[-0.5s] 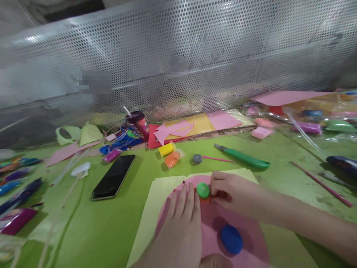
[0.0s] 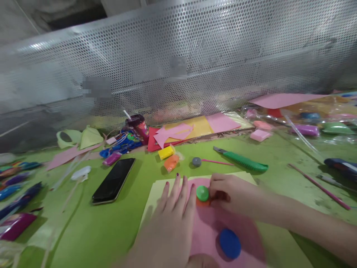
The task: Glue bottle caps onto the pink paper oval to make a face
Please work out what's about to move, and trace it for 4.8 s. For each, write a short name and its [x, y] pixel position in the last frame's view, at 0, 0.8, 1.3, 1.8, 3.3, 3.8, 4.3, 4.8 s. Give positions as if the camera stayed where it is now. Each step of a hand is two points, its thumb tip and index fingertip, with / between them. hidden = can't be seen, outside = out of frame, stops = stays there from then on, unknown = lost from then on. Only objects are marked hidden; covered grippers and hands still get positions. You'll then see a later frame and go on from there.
orange clay strip: [202, 203] [207, 200] [203, 200] [199, 201] [200, 202] [196, 199] [194, 193] [201, 203]
left hand: [205, 230]/[200, 186] [206, 203]/[204, 163] [212, 198]/[204, 163] [203, 176]/[199, 159] [191, 185]/[197, 178] [192, 186]/[202, 179] [182, 189]/[198, 169] [183, 192]/[190, 201]
right hand: [216, 199]/[214, 203] [218, 199]/[214, 201] [222, 195]/[215, 196] [213, 196]/[218, 193] [210, 193]/[217, 193] [225, 221]/[202, 208] [217, 223]/[199, 209] [220, 160]/[214, 154]

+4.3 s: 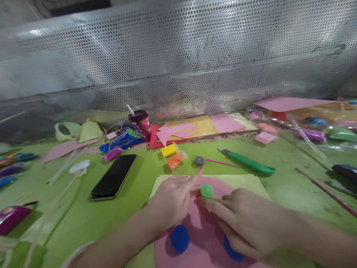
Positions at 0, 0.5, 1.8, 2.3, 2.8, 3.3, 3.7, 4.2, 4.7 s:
orange clay strip: [199, 194] [207, 204] [210, 203] [210, 204] [209, 203] [210, 202] [203, 199] [208, 201] [205, 202]
left hand: [187, 190]/[204, 169] [188, 193]/[196, 202] [199, 217]/[204, 202] [198, 223]/[205, 198] [197, 234]/[208, 210] [192, 199]/[195, 182] [192, 191]/[198, 182] [193, 199]/[200, 193] [194, 186]/[197, 170]
right hand: [224, 227]/[204, 211] [228, 161]/[220, 155] [223, 159]/[215, 158] [224, 159]/[215, 159] [223, 159]/[215, 158] [232, 210]/[218, 202] [223, 234]/[222, 227] [235, 206]/[220, 204] [210, 198]/[206, 162]

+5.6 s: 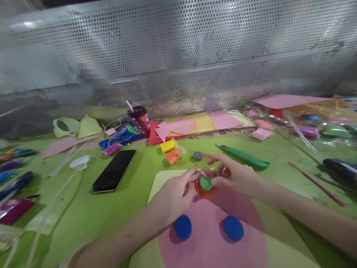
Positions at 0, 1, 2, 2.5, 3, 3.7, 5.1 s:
orange clay packet: [174, 156] [174, 156] [174, 156] [174, 156] [174, 156] [174, 156] [195, 171]
left hand: [192, 185]/[200, 166] [184, 189]/[199, 164] [186, 183]/[197, 166] [196, 194]/[214, 194] [198, 200]/[215, 193] [197, 198]/[217, 194] [208, 175]/[206, 167]
right hand: [209, 180]/[203, 157] [211, 189]/[203, 163] [231, 181]/[203, 165] unknown

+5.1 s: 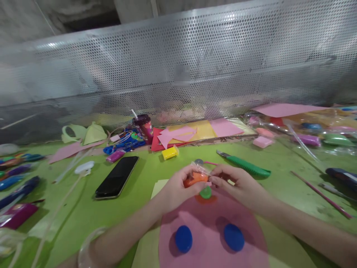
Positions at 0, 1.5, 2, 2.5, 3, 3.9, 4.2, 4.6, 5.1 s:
orange clay packet: [196, 179] [200, 188] [204, 181] [192, 153] stops
yellow clay packet: [170, 153] [170, 153] [170, 153] [176, 150] [181, 147] [217, 157] [214, 159] [205, 158] [208, 160]
left hand: [208, 183]/[207, 175] [209, 193]/[214, 164] [194, 163]/[199, 155] [173, 152]/[173, 149] [178, 145]/[182, 143] [219, 168]/[222, 175] [215, 168]/[220, 176] [213, 169]/[215, 176] [214, 180]/[216, 187]
right hand: [210, 175]/[210, 183] [209, 174]/[207, 180] [210, 165]/[212, 173] [214, 163]/[209, 155] [219, 165]/[211, 161] [230, 174]/[220, 177] [230, 179]/[216, 176] [221, 172]/[214, 171] [221, 178]/[219, 179]

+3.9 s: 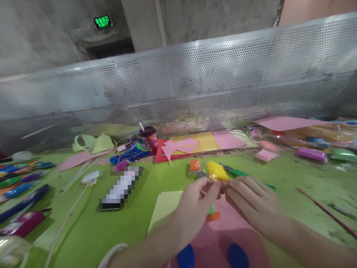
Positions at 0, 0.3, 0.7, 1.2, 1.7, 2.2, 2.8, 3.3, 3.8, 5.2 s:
yellow clay packet: [218, 171] [215, 173] [206, 172] [209, 175] [214, 177] [219, 176] [216, 180] [219, 168] [217, 170] [221, 174]
left hand: [220, 183]/[224, 190] [217, 182]/[221, 190] [215, 183]/[217, 191] [216, 195]/[218, 202] [212, 188]/[212, 192] [120, 197]/[117, 182] [137, 196]/[133, 181] [231, 178]/[230, 188] [221, 186]/[224, 194] [223, 195]/[224, 206]
right hand: [231, 189]/[222, 191] [231, 194]/[217, 190] [223, 186]/[216, 185] [223, 192]/[221, 194] [230, 189]/[229, 194] [229, 182]/[232, 191] [229, 187]/[228, 194] [232, 183]/[227, 184] [227, 186]/[225, 190] [228, 191]/[226, 190]

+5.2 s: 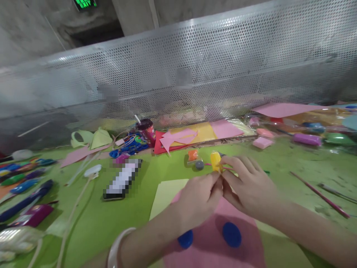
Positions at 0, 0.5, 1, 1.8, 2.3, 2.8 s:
yellow clay packet: [216, 162] [218, 164] [213, 169] [187, 165] [188, 167] [190, 172]
thin pink stick: [208, 165] [208, 165] [211, 164] [215, 164] [217, 155] [207, 170]
left hand: [219, 181]/[220, 190] [222, 183]/[218, 194] [225, 185]/[214, 169] [196, 170]/[193, 153] [195, 173]/[188, 154] [200, 177]/[192, 159]
right hand: [224, 177]/[222, 177] [225, 180]/[225, 185] [229, 171]/[230, 181] [226, 164]/[226, 168] [227, 162]/[223, 162] [226, 179]/[214, 173]

